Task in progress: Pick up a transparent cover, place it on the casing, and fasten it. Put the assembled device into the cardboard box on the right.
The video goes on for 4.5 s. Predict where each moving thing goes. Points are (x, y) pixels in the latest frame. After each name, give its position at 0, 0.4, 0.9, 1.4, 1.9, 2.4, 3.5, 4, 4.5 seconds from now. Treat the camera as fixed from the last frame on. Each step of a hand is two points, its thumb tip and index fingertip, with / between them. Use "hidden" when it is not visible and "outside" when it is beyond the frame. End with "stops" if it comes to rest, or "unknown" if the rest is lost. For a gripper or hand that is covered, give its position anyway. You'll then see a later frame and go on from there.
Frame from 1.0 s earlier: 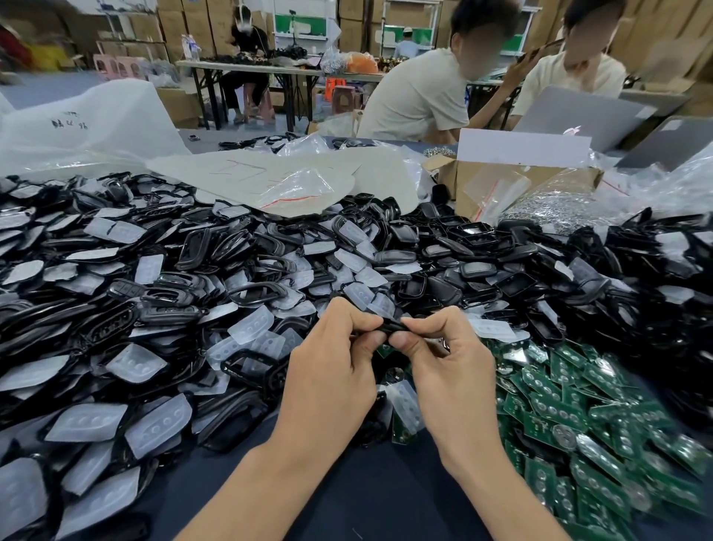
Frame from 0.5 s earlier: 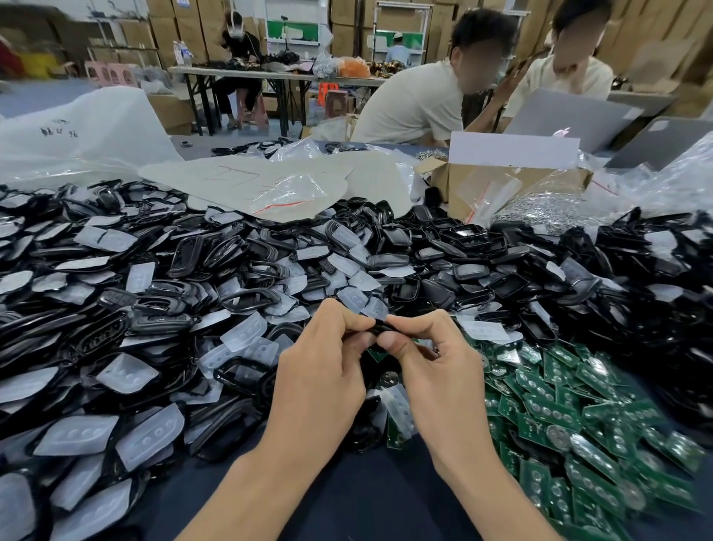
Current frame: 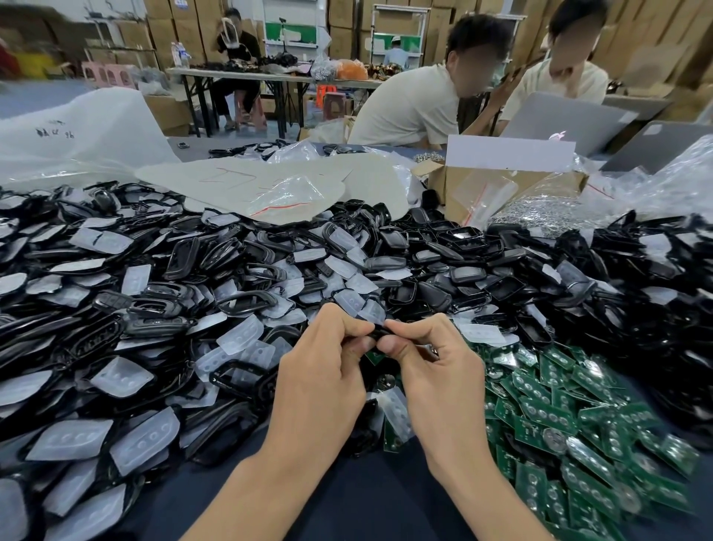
black key fob casing: (379, 331) (376, 325) (375, 322) (390, 317) (385, 323) (386, 317) (386, 321) (385, 327) (573, 287)
left hand: (353, 341)/(363, 336) (351, 333)/(365, 327) (358, 325)/(364, 317) (388, 328)/(395, 306) (371, 331)/(387, 317) (383, 324)/(389, 307) (376, 326)/(379, 307) (370, 322)/(384, 316) (561, 304)/(591, 275)
right hand: (379, 338)/(379, 328) (373, 329)/(380, 320) (380, 332)/(383, 316) (394, 321)/(399, 311) (392, 329)/(393, 319) (390, 323)/(397, 311) (389, 325)/(384, 314) (394, 327)/(391, 320) (556, 317)/(571, 290)

